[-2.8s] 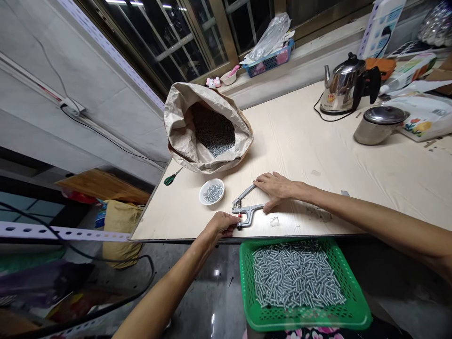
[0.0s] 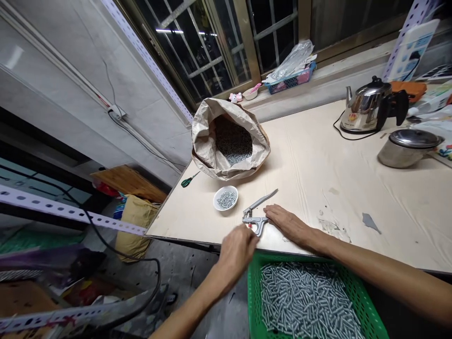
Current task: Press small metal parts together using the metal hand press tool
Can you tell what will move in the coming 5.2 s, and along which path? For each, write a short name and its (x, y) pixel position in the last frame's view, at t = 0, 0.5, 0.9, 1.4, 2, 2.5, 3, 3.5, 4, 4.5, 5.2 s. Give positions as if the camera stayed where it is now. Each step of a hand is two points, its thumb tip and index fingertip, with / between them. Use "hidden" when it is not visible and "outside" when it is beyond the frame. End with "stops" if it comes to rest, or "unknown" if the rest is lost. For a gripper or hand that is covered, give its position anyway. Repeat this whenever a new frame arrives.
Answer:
silver metal hand press pliers: (257, 218) (256, 218) (257, 218) (257, 219) (257, 222) (260, 224) (259, 224) (269, 219) (263, 221) (256, 221) (256, 217)
small metal pin: hidden hidden (234, 206) (248, 230) (251, 234) (252, 235) (252, 235) (251, 235) (250, 234) (250, 234) hidden
left hand: (257, 241)/(256, 246) (220, 198)/(222, 202) (232, 207)/(234, 209) (253, 227)/(248, 233) (258, 234)/(247, 240) (257, 235)/(249, 241) (256, 233)/(248, 242) (270, 222)/(269, 212) (260, 215)/(254, 209) (251, 234)/(246, 239) (235, 214)/(235, 216)
right hand: (269, 219)/(264, 221) (267, 219)/(265, 221) (268, 218)/(266, 222) (269, 218)/(266, 219) (269, 221)/(268, 224) (274, 232)/(262, 202) (273, 227)/(270, 211) (275, 223)/(276, 213) (274, 227)/(265, 208) (271, 219)/(268, 224) (272, 219)/(266, 223)

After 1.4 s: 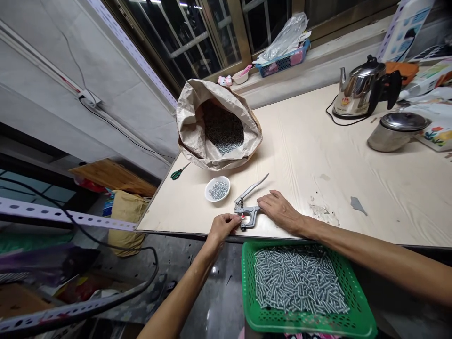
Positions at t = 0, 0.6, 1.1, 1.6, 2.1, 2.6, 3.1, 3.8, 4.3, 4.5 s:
silver metal hand press pliers: (249, 208) (250, 212) (252, 213) (251, 213) (261, 208) (256, 210) (249, 210) stops
left hand: (245, 216)/(241, 223) (251, 223)/(240, 229) (250, 224)/(241, 231) (248, 222)/(241, 231) (263, 211)/(261, 201) (252, 205)/(246, 198) (244, 223)/(238, 229) (226, 205)/(227, 207) (214, 188)/(216, 190) (217, 197)/(220, 198)
right hand: (261, 207)/(259, 208) (261, 210)/(260, 213) (266, 220)/(255, 191) (266, 216)/(263, 200) (268, 211)/(268, 201) (266, 215)/(258, 197) (263, 208)/(261, 213) stops

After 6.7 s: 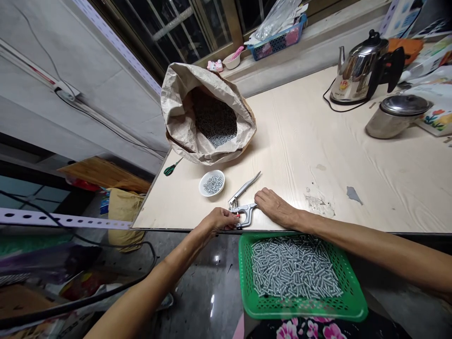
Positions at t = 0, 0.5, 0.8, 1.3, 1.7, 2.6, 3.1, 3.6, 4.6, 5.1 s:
silver metal hand press pliers: (244, 207) (248, 208) (249, 208) (249, 208) (261, 200) (245, 204) (247, 201) (245, 200) (246, 199) (244, 202)
right hand: (257, 202)/(258, 207) (255, 200)/(251, 193) (264, 217)/(254, 184) (265, 209)/(264, 193) (265, 207)/(266, 193) (260, 202)/(262, 203) (262, 198)/(264, 200) (261, 198)/(263, 200) (261, 196)/(264, 199) (260, 198)/(263, 203)

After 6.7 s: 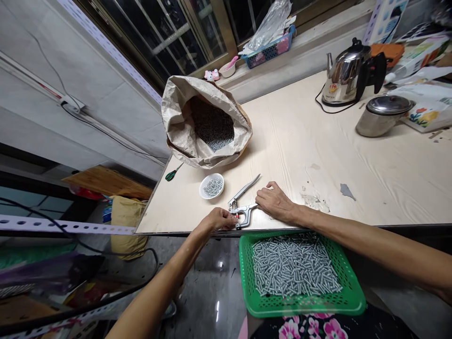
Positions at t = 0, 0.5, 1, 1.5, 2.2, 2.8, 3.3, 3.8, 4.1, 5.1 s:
silver metal hand press pliers: (244, 208) (247, 208) (246, 207) (247, 207) (254, 202) (251, 202) (241, 205) (242, 202) (247, 192) (246, 192)
small metal pin: (237, 219) (238, 221) (238, 219) (238, 220) hidden hidden (234, 216) (235, 215) (230, 206) hidden
left hand: (243, 221)/(234, 225) (244, 220)/(236, 225) (245, 220)/(235, 225) (245, 219)/(236, 224) (253, 212)/(255, 194) (247, 205)/(245, 191) (237, 216)/(226, 223) (235, 214)/(228, 218) (226, 206)/(228, 206) (236, 203)/(237, 203)
right hand: (257, 200)/(261, 204) (256, 197)/(255, 195) (252, 180)/(254, 183) (261, 209)/(252, 186) (260, 212)/(260, 196) (258, 206)/(255, 197) (256, 199)/(257, 201) (258, 195)/(260, 196) (263, 187)/(264, 189) (264, 187)/(264, 190)

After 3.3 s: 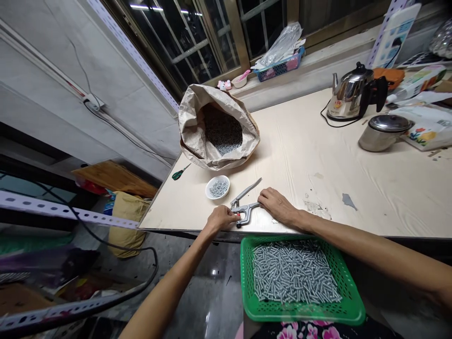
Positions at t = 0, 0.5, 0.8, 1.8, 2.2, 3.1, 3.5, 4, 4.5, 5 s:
silver metal hand press pliers: (245, 207) (247, 205) (252, 195) stops
small metal pin: (238, 218) (239, 216) (234, 208) hidden hidden hidden hidden hidden hidden hidden
left hand: (241, 217)/(230, 223) (239, 215)/(232, 219) (231, 207)/(232, 208) (241, 204)/(242, 205) (241, 205)/(242, 207) (222, 183)/(222, 185) (218, 185)/(223, 187) (220, 184)/(222, 185) (221, 186)/(223, 188) (224, 190)/(226, 189)
right hand: (261, 203)/(261, 204) (262, 198)/(264, 199) (268, 191)/(269, 193) (268, 192)/(268, 194) (267, 191)/(268, 193) (267, 191)/(267, 194) (267, 191)/(267, 193) (264, 193)/(264, 193) stops

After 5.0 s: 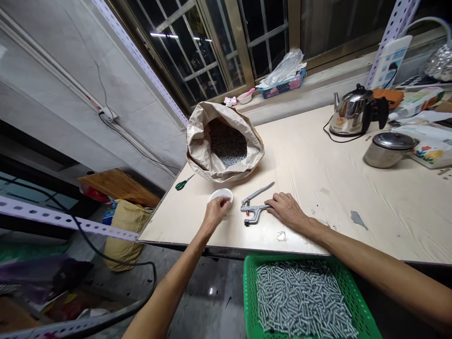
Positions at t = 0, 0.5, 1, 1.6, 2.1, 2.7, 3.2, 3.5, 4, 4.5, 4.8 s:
silver metal hand press pliers: (254, 207) (252, 209) (252, 210) (253, 221) (253, 224) (256, 224) (257, 224) (265, 221) (267, 219) (253, 224) (256, 219)
small metal pin: (229, 201) (243, 216) (244, 218) (246, 232) (246, 236) (248, 236) (247, 236) hidden hidden hidden hidden
left hand: (228, 202)/(230, 201) (246, 216)/(244, 219) (248, 217)/(245, 220) (253, 234)/(242, 235) (253, 237)/(244, 240) (254, 237)/(246, 240) (254, 235)/(245, 241) (266, 231)/(264, 212) (267, 224)/(266, 221) (233, 217)/(234, 220) (230, 220)/(234, 225)
right hand: (268, 207)/(268, 205) (268, 208)/(266, 210) (268, 207)/(269, 211) (267, 214)/(269, 219) (260, 201)/(259, 203) (273, 227)/(262, 200) (275, 226)/(272, 210) (278, 229)/(275, 212) (271, 221)/(272, 220) (266, 224)/(268, 227) (269, 218)/(271, 221)

